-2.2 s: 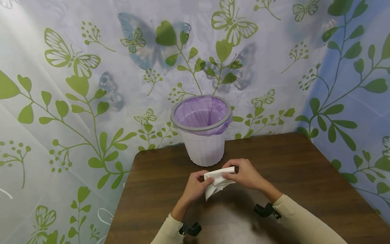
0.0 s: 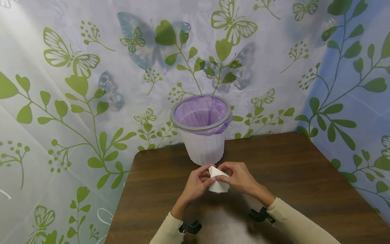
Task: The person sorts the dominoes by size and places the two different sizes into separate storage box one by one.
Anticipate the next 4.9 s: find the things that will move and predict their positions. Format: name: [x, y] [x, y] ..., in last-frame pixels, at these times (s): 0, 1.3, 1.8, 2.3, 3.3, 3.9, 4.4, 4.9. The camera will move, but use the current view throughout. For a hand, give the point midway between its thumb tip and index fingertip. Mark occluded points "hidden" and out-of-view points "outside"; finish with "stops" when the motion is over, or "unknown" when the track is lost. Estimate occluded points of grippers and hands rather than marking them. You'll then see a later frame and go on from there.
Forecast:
white paper tissue: [218, 180] [216, 175] [217, 175] [220, 177] [215, 173] stops

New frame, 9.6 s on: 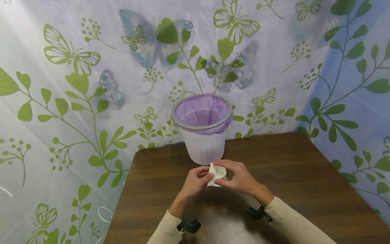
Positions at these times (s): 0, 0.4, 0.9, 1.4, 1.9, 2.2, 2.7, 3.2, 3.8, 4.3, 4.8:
white paper tissue: [217, 175] [214, 174] [212, 169] [212, 169] [211, 171] [211, 170] [214, 171] stops
left hand: [217, 173] [213, 172] [210, 168] [213, 168] [214, 168] [211, 168] [214, 169] [214, 169] [215, 169] stops

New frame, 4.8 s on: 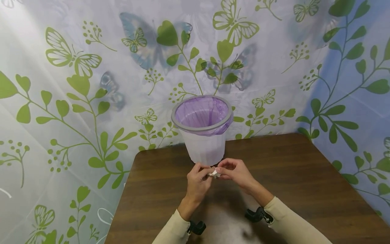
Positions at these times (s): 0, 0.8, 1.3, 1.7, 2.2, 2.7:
white paper tissue: [215, 174] [217, 173] [213, 172] [213, 173] [213, 168] [210, 149]
left hand: [217, 171] [216, 171] [213, 169] [214, 170] [213, 165] [212, 147]
right hand: [220, 169] [222, 170] [219, 169] [218, 171] [218, 166] [216, 147]

